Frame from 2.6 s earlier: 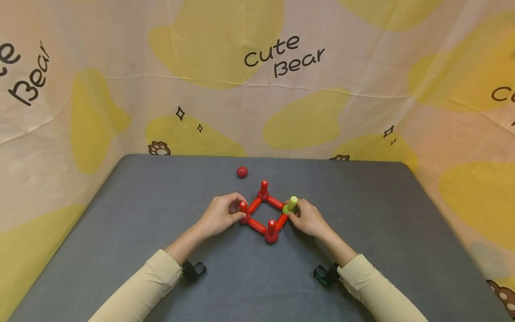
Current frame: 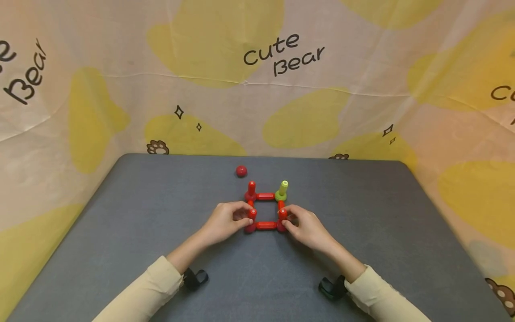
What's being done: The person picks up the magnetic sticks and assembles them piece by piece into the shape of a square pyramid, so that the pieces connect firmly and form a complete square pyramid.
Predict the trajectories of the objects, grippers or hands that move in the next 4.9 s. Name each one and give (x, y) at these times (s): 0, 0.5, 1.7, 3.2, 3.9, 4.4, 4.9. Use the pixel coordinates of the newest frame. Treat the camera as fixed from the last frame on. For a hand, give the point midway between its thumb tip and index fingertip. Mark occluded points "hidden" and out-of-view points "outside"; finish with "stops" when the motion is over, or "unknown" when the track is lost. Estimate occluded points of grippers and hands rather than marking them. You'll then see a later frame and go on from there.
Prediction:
red magnetic stick: (252, 188) (252, 188) (252, 188) (255, 192) (258, 198) stops
green magnetic stick: (283, 188) (283, 188) (283, 188) (279, 192) (275, 197) stops
left hand: (250, 218) (255, 215) (257, 213) (255, 193) (259, 200) stops
right hand: (278, 219) (276, 218) (273, 216) (274, 193) (270, 200) stops

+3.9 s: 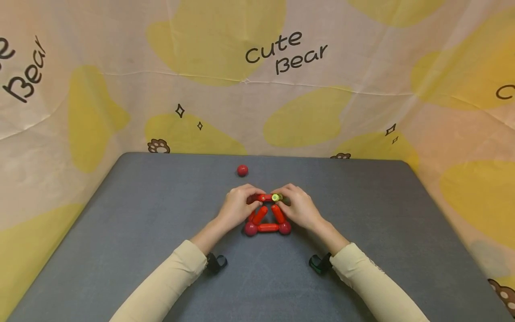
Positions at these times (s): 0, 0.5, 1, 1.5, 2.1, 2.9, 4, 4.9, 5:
left hand: (260, 199) (260, 201) (260, 200) (260, 201) (260, 200) (253, 194) (239, 166) (243, 171) (245, 172)
right hand: (272, 200) (271, 200) (271, 200) (277, 197) (282, 203) stops

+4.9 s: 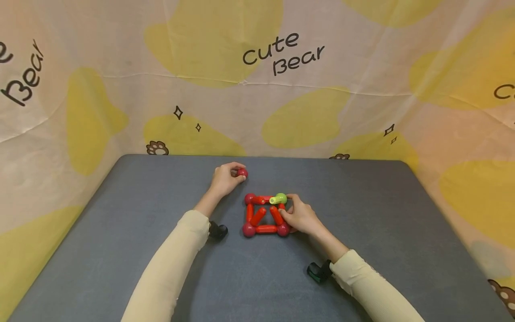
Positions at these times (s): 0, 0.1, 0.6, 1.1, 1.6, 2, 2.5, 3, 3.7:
red magnetic ball: (242, 174) (244, 175) (255, 182) (264, 195) (267, 202) stops
left hand: (242, 172) (244, 174) (254, 183) (263, 196) (266, 202) (266, 203) (267, 202) (266, 202) (245, 218)
right hand: (279, 204) (280, 205) (279, 204) (280, 205) (280, 204) (280, 205) (280, 205) (280, 205) (281, 219)

